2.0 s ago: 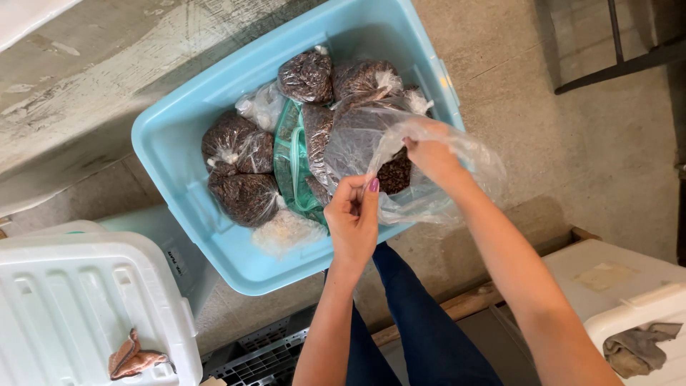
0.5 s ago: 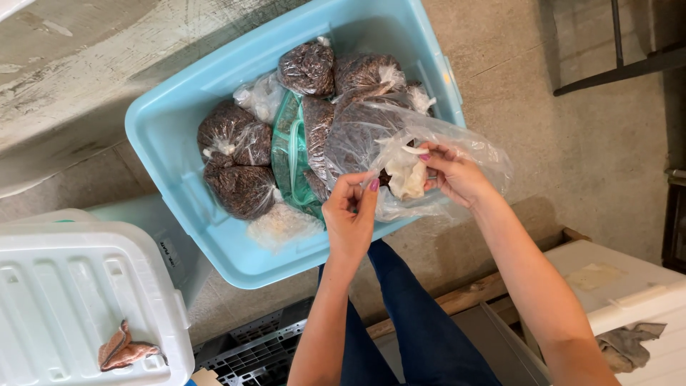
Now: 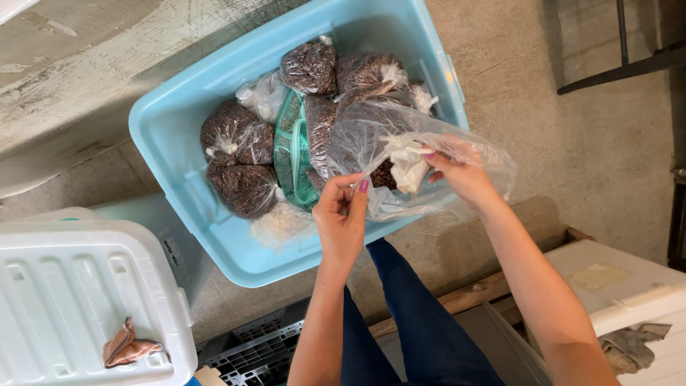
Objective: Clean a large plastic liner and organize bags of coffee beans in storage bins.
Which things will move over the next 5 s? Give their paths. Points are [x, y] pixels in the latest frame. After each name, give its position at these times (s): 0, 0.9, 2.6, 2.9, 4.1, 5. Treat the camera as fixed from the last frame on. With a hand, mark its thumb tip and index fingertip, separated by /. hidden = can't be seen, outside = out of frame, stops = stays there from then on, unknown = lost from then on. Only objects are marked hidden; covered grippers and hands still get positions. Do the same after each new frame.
large clear bag of coffee beans: [390, 155] [393, 165] [395, 133] [390, 138] [361, 130] [385, 136]
left hand: [364, 186]/[365, 177] [373, 218]/[388, 207] [417, 155]/[376, 144] [404, 150]/[399, 122] [386, 141]/[372, 132] [405, 141]/[394, 120]
right hand: [426, 153]/[429, 148] [451, 202]/[454, 197] [385, 147]/[377, 149] [460, 91]/[457, 89] [401, 117]/[402, 109] [396, 140]/[393, 134]

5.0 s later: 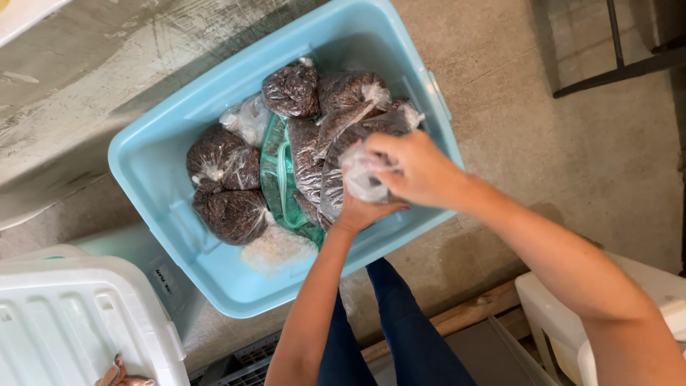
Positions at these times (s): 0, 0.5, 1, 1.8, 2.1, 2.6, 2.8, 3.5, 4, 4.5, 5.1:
left hand: [391, 167]/[378, 146] [414, 172]/[404, 156] [392, 170]/[394, 156] [386, 170]/[384, 171] [392, 181]/[391, 183] [389, 173]/[384, 169] [361, 154]/[366, 148] [365, 161]/[364, 148] [371, 172]/[369, 150] [373, 183]/[365, 164] [374, 188]/[358, 179]
right hand: [374, 176]/[369, 171] [355, 229]/[349, 232] [432, 157]/[433, 152] [325, 157]/[309, 160] [388, 233]/[380, 227] [387, 146]/[385, 149] [366, 175]/[377, 147] [364, 175]/[361, 168] [366, 177]/[366, 166] [379, 185]/[383, 175] [378, 187]/[382, 174]

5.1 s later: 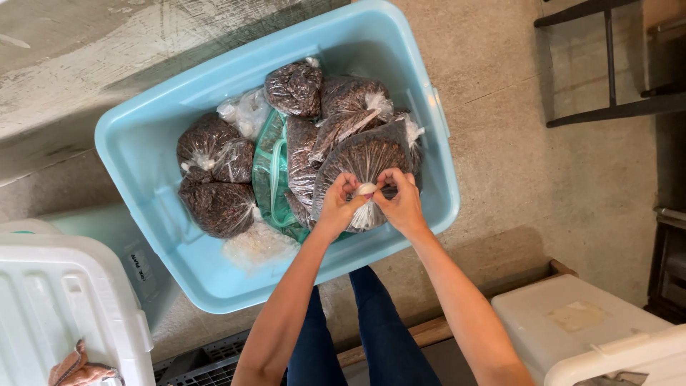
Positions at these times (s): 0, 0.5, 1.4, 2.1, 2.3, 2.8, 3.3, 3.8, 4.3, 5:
large clear bag of coffee beans: [367, 174] [365, 172] [369, 178] [414, 234] [445, 269] [496, 359] outside outside outside outside
gray-brown cleaning rag: [616, 380] [616, 380] [616, 380] [616, 380] [616, 380] [616, 380] outside [681, 371] outside outside
left hand: [369, 195]/[354, 184] [374, 191]/[354, 167] [374, 196]/[385, 195] [409, 296]/[414, 266] [425, 324]/[438, 306] [500, 384]/outside outside outside outside outside
right hand: [374, 195]/[378, 183] [375, 190]/[380, 188] [373, 205]/[374, 219] [413, 290]/[411, 326] [440, 339]/[430, 373] outside outside [676, 384]/outside outside outside

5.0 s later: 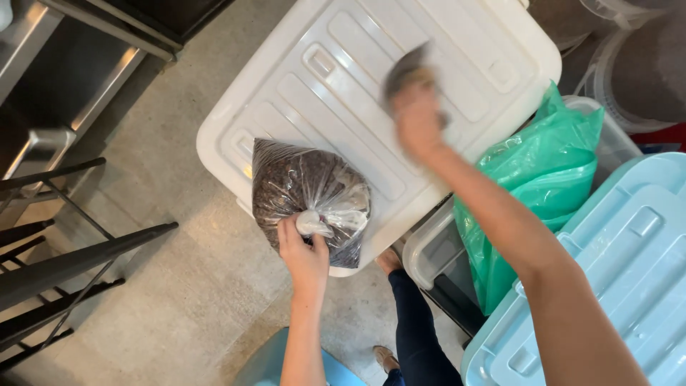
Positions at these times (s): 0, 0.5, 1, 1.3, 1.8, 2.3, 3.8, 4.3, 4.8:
gray-brown cleaning rag: [411, 84] [543, 131] outside outside outside outside outside outside outside
large green plastic liner: [531, 188] [531, 188] [582, 194] [651, 170] outside outside outside outside outside
left hand: [311, 231]/[304, 216] [438, 238]/[422, 217] [496, 192]/[483, 188] [485, 261]/[494, 257] outside outside outside outside outside
right hand: [409, 111]/[402, 104] [582, 128]/[572, 106] outside outside outside outside outside outside outside

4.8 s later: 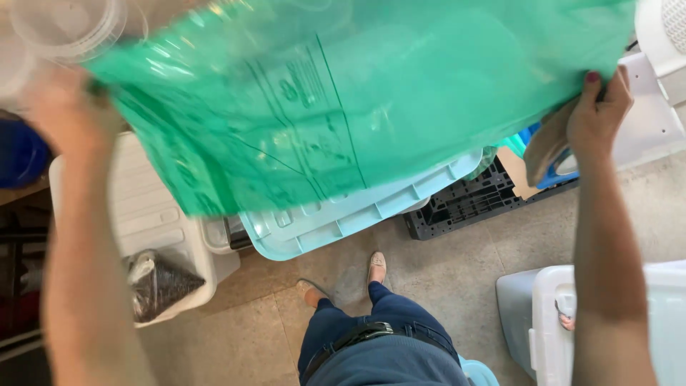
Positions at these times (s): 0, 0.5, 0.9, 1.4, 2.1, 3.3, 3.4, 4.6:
gray-brown cleaning rag: [550, 142] [458, 188] [469, 191] [451, 102] [438, 65] [386, 135] [386, 109] [376, 156]
large green plastic liner: [354, 96] [249, 132] [281, 143] [281, 143] [299, 160] [303, 172] [302, 173] [304, 160]
left hand: [102, 96]/[97, 93] [166, 262]/[150, 242] [335, 259]/[337, 265] [413, 242]/[397, 230] [413, 242]/[409, 244] [428, 261]/[423, 270] [429, 262]/[424, 273] [400, 199]/[396, 193]
right hand: [595, 78]/[592, 79] [463, 185]/[449, 163] [490, 167]/[489, 173] [451, 51]/[457, 52] [430, 36]/[431, 36] [395, 138]/[381, 130] [390, 114]/[379, 106] [379, 179]/[368, 170]

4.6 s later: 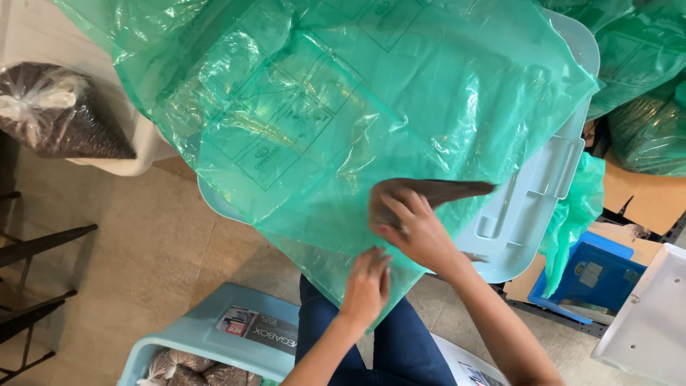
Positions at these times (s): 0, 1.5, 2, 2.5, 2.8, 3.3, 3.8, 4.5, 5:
gray-brown cleaning rag: [405, 202] [558, 53] [504, 114] [458, 91] [412, 79] [471, 83] [472, 122] [473, 181] [352, 216]
large green plastic liner: [332, 113] [319, 98] [318, 91] [317, 95] [322, 99] [328, 101] [321, 98] [320, 110] [331, 125]
left hand: [387, 268]/[389, 257] [406, 208]/[395, 163] [435, 210]/[430, 169] [423, 183]/[408, 144] [421, 187]/[411, 146] [420, 189]/[409, 148] [421, 186]/[411, 145] [399, 129]/[403, 118] [397, 145]/[400, 125]
right hand: [384, 231]/[381, 210] [525, 68]/[527, 60] [502, 118]/[502, 99] [427, 121]/[425, 105] [407, 89]/[400, 78] [464, 93]/[458, 85] [550, 80]/[553, 60] [472, 171]/[472, 154] [347, 232]/[340, 216]

